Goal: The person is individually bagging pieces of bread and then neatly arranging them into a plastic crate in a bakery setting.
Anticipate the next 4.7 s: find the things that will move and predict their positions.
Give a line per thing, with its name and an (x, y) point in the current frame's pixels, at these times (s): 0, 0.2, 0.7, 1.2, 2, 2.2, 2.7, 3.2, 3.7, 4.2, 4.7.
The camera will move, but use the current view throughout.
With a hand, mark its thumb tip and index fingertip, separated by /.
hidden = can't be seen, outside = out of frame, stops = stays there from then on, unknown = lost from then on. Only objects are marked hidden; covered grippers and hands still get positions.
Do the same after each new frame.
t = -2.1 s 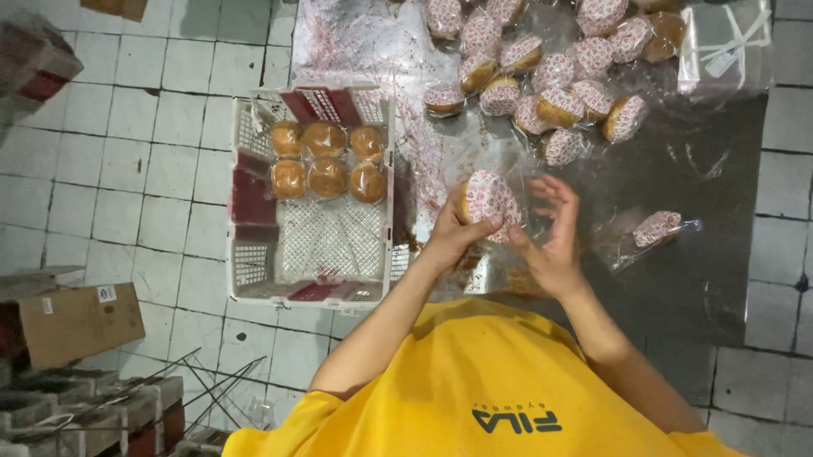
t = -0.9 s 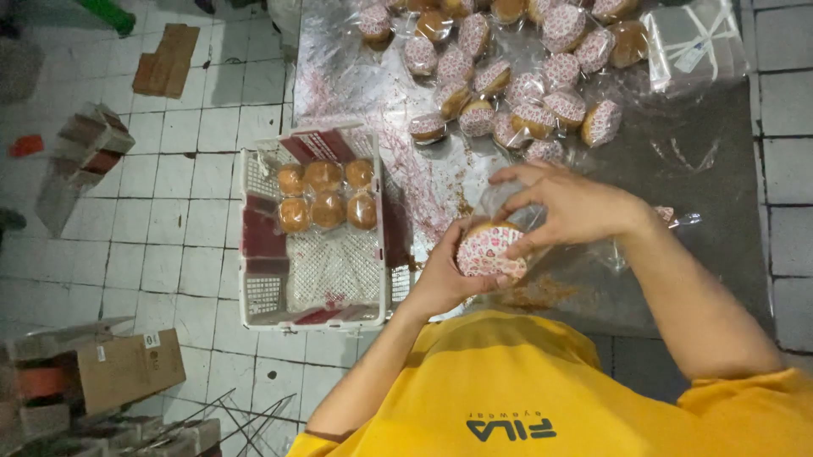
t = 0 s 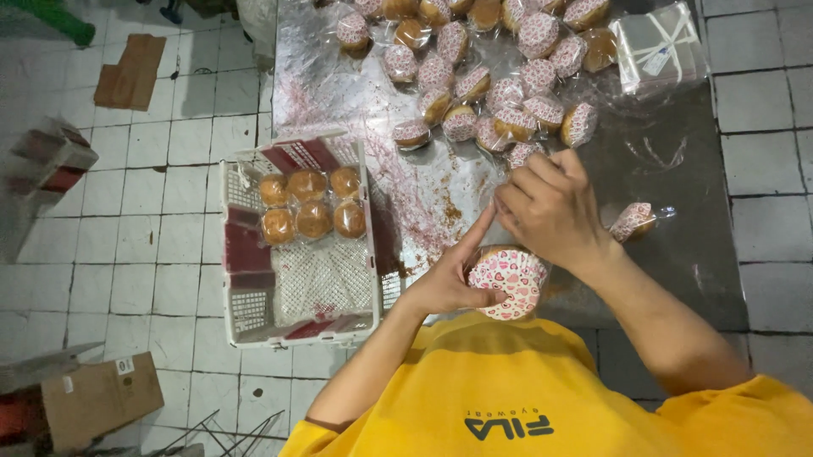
bagged bun in pink patterned paper: (506, 281) (502, 284) (494, 231) (532, 263) (453, 226) (370, 217) (273, 258) (278, 267) stops
bagged bun in pink patterned paper: (514, 123) (514, 123) (514, 123) (514, 123) (514, 123) (512, 126) (478, 183) (330, 233) (355, 268) (465, 272) (470, 257)
left hand: (506, 300)/(492, 202) (496, 302)/(488, 205) (512, 244)/(477, 196) (505, 200)/(511, 203) (438, 215)/(444, 218) (376, 222)/(346, 209) (283, 280)/(280, 241) (341, 252)/(314, 206) (356, 275)/(350, 221) (468, 289)/(430, 187) (481, 263)/(465, 218)
right hand: (497, 197)/(503, 196) (588, 169)/(590, 169) (520, 267)/(528, 233) (555, 242)/(555, 215) (512, 192)/(512, 181) (503, 143)/(509, 110) (484, 174)/(480, 169) (347, 261)/(364, 203) (401, 223)/(405, 205) (449, 188)/(448, 190) (573, 202)/(566, 196)

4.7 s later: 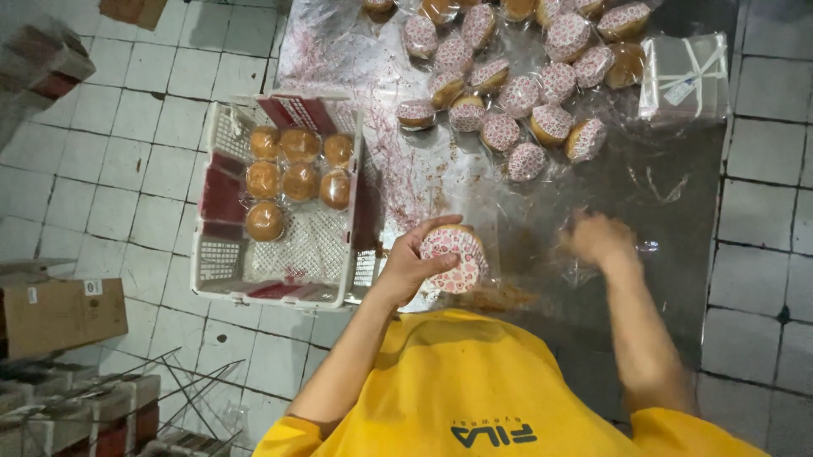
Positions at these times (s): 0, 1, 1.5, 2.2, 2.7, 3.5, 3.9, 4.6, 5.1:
bagged bun in pink patterned paper: (451, 258) (505, 232) (455, 233) (295, 231) (297, 225) stops
bagged bun in pink patterned paper: (525, 161) (525, 161) (525, 161) (450, 206) (339, 237) (338, 278) (363, 289) (385, 296) (353, 296)
left hand: (461, 266)/(456, 217) (485, 193)/(487, 198) (452, 211)/(441, 216) (322, 232)/(303, 195) (326, 251)/(323, 193) (341, 290)/(329, 203) (368, 300)/(364, 210) (389, 305)/(376, 212) (354, 298)/(329, 217)
right hand: (567, 221)/(562, 213) (529, 207)/(540, 213) (507, 210)/(512, 212) (439, 226)/(448, 182) (352, 246)/(371, 211) (343, 193)/(356, 199) (376, 219)/(372, 210) (389, 216)/(387, 213) (406, 146)/(404, 150)

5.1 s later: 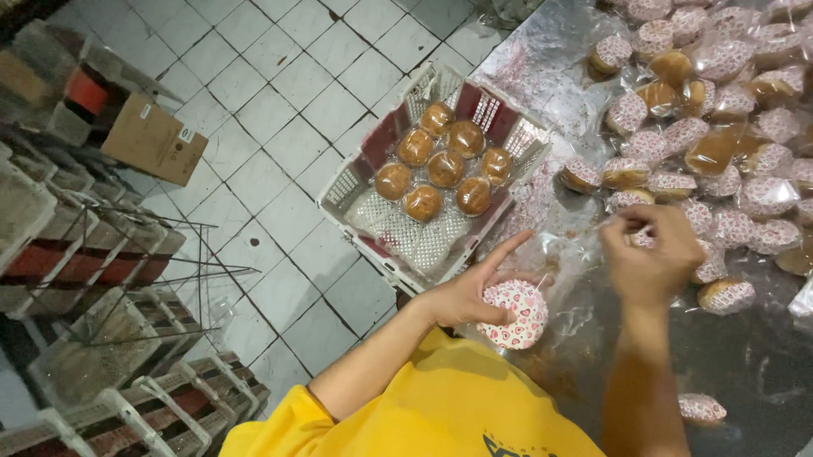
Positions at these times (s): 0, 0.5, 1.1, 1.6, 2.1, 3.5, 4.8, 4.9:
bagged bun in pink patterned paper: (513, 314) (539, 265) (623, 361) (608, 297) (589, 243) hidden (446, 219) (446, 219)
bagged bun in pink patterned paper: (725, 296) (725, 296) (725, 296) (725, 296) (732, 288) (455, 209) (502, 266) (519, 277)
left hand: (515, 317)/(531, 234) (529, 291)/(538, 211) (639, 292)/(638, 301) (594, 278)/(581, 279) (590, 241)/(563, 228) (449, 220)/(462, 178) (485, 261)/(497, 264) (505, 290)/(518, 266)
right hand: (629, 217)/(628, 220) (550, 322)/(578, 282) (641, 359)/(661, 345) (616, 317)/(622, 326) (663, 270)/(705, 256) (444, 231)/(471, 214) (680, 299)/(677, 296) (631, 347)/(631, 343)

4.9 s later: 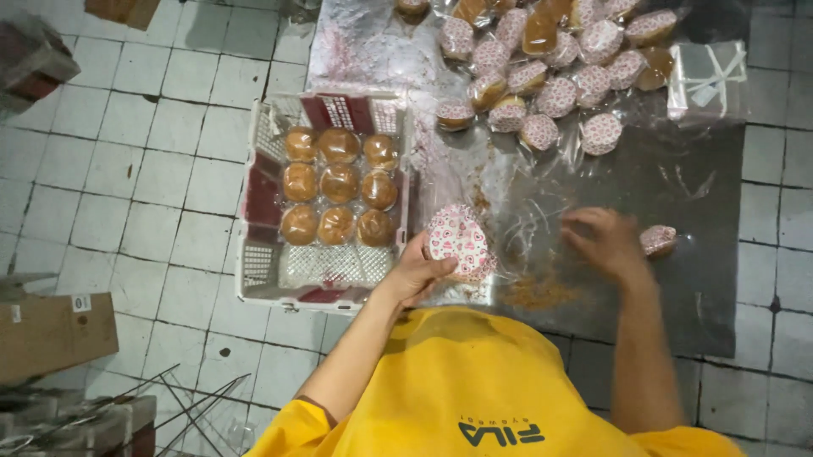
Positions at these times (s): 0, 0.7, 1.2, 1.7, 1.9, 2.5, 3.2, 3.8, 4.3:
bagged bun in pink patterned paper: (459, 242) (573, 241) (581, 202) (534, 211) (518, 192) (291, 261) stops
bagged bun in pink patterned paper: (601, 133) (601, 133) (601, 133) (601, 133) (605, 127) (542, 178) (367, 204) (412, 261) (439, 213)
left hand: (454, 261)/(454, 231) (574, 180)/(576, 178) (544, 163)/(542, 168) (532, 186)/(524, 195) (510, 180)/(508, 178) (299, 278)/(297, 229) (385, 224)/(360, 186) (277, 226)/(389, 204) (431, 245)/(414, 204)
right hand: (583, 232)/(581, 229) (581, 249)/(582, 219) (614, 174)/(624, 174) (554, 213)/(554, 209) (570, 159)/(579, 142) (555, 168)/(524, 150) (366, 243)/(379, 185) (414, 284)/(389, 224) (427, 243)/(435, 211)

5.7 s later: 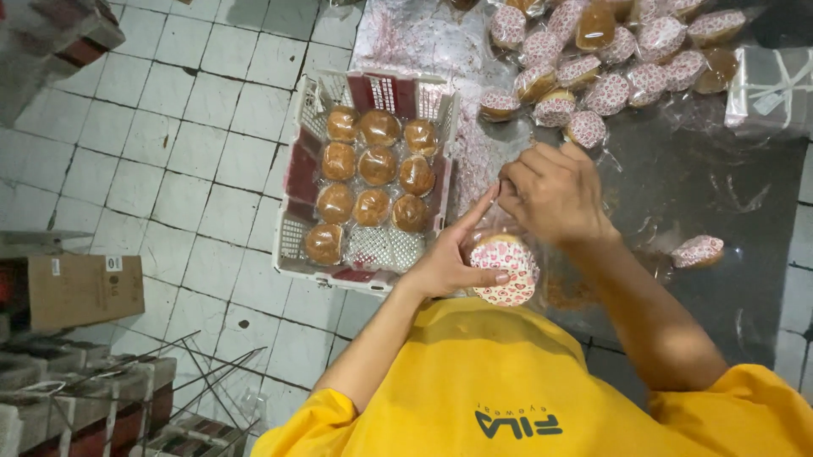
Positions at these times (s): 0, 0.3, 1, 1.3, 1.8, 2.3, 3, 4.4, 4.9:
bagged bun in pink patterned paper: (503, 268) (501, 258) (626, 232) (607, 261) (554, 230) (473, 183) (358, 246) stops
bagged bun in pink patterned paper: (584, 128) (584, 128) (584, 128) (584, 128) (584, 128) (580, 129) (462, 194) (438, 252) (548, 288)
left hand: (508, 277)/(496, 186) (496, 266)/(504, 183) (657, 229)/(616, 162) (620, 181)/(618, 188) (558, 215)/(553, 216) (498, 184)/(480, 144) (390, 227)/(383, 198) (440, 260)/(451, 195) (545, 298)/(558, 198)
right hand: (506, 176)/(509, 171) (811, 162)/(782, 189) (632, 236)/(646, 212) (682, 230)/(674, 208) (585, 229)/(588, 231) (570, 153)/(585, 112) (477, 189)/(458, 182) (480, 197)/(484, 190) (575, 201)/(573, 204)

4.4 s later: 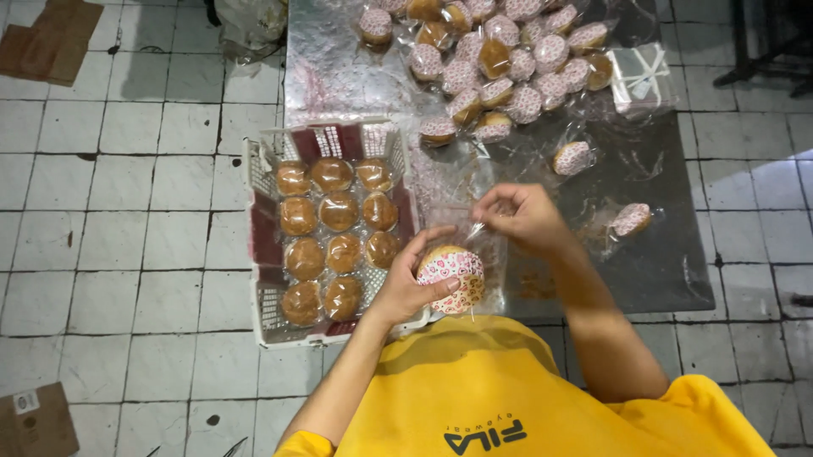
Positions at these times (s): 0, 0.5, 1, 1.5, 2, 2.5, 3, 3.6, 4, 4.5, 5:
bagged bun in pink patterned paper: (451, 278) (567, 283) (603, 235) (656, 163) (583, 207) (554, 215) (448, 220) (382, 285) (395, 281) (409, 274) (409, 274)
bagged bun in pink patterned paper: (630, 220) (630, 220) (630, 220) (630, 220) (630, 220) (630, 220) (630, 220) (630, 220) (630, 220) (614, 212) (585, 183)
left hand: (457, 284)/(445, 221) (562, 293)/(543, 202) (599, 227)/(583, 193) (647, 169)/(601, 125) (548, 177)/(547, 181) (538, 211)/(534, 214) (402, 259)/(386, 239) (363, 295)/(360, 265) (406, 267)/(401, 246) (592, 232)/(580, 208) (606, 180)/(566, 158)
right hand: (475, 217)/(475, 210) (558, 201)/(558, 204) (692, 198)/(677, 199) (629, 189)/(620, 162) (589, 180)/(596, 181) (560, 220)/(553, 222) (455, 232)/(426, 201) (380, 306)/(368, 283) (544, 218)/(560, 203) (604, 219)/(619, 196) (597, 197)/(586, 190)

